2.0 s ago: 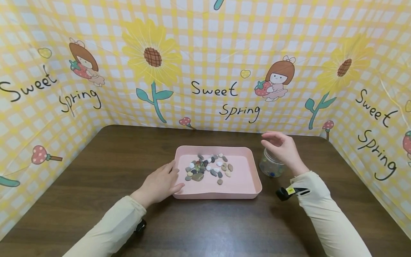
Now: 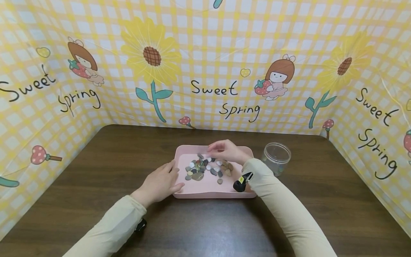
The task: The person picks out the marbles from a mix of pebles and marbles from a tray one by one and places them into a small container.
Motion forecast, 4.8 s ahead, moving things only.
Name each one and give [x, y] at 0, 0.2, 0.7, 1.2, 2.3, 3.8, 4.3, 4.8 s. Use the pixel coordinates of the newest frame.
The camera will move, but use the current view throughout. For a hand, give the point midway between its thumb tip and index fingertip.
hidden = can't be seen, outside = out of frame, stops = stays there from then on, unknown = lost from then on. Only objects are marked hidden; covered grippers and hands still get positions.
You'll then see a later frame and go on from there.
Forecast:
green glass marble: [202, 163] [202, 163] [202, 163] [203, 163] [204, 160] [215, 152] [221, 150] [231, 149]
right hand: [202, 153] [200, 156] [198, 162] [198, 163] [199, 159] [210, 151] [215, 149] [225, 148]

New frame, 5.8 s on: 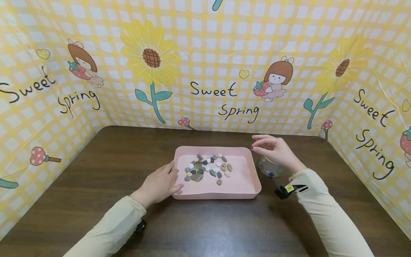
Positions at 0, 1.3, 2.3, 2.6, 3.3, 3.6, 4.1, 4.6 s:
green glass marble: [252, 148] [278, 149] hidden hidden hidden hidden hidden hidden
right hand: [245, 148] [270, 148] [237, 137] [213, 146] [195, 157] [193, 163] stops

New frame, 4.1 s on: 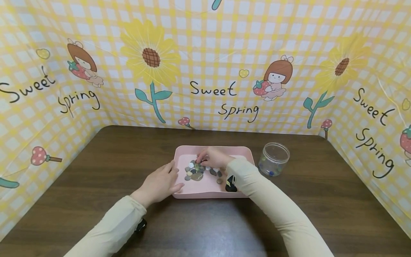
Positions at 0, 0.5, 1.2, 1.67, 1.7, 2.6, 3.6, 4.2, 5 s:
clear greenish glass marble: [198, 163] [198, 162] [208, 152] [220, 147] [221, 147] [263, 145] hidden hidden hidden
right hand: [192, 164] [192, 163] [201, 151] [213, 146] [215, 146] [256, 143] [270, 149] [231, 142] [192, 154]

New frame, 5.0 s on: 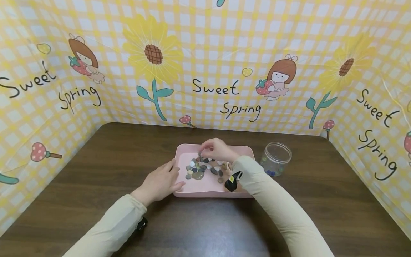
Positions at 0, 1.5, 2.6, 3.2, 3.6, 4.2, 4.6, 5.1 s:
orange-red glass marble: [198, 159] [201, 153] [255, 146] [280, 150] hidden hidden hidden hidden
right hand: [194, 152] [196, 151] [246, 144] [272, 149] [277, 152] [236, 142] [204, 151] [193, 158]

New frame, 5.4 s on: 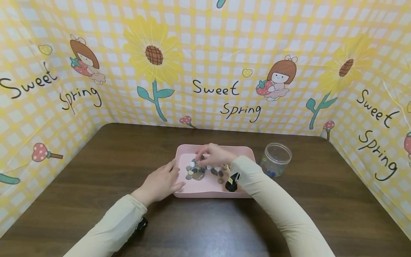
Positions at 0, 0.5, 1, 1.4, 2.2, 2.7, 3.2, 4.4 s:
yellow-green glass marble: [198, 168] [197, 166] [198, 163] [205, 151] [245, 138] [270, 141] [280, 148] hidden
right hand: [191, 162] [191, 166] [192, 162] [200, 151] [239, 138] [263, 141] [273, 147] [241, 136]

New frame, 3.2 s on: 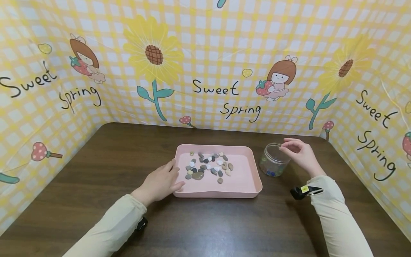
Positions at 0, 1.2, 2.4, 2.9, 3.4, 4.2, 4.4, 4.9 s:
right hand: [272, 147] [241, 136] [183, 148] [184, 152] [185, 155] [190, 154] [190, 155] [187, 150]

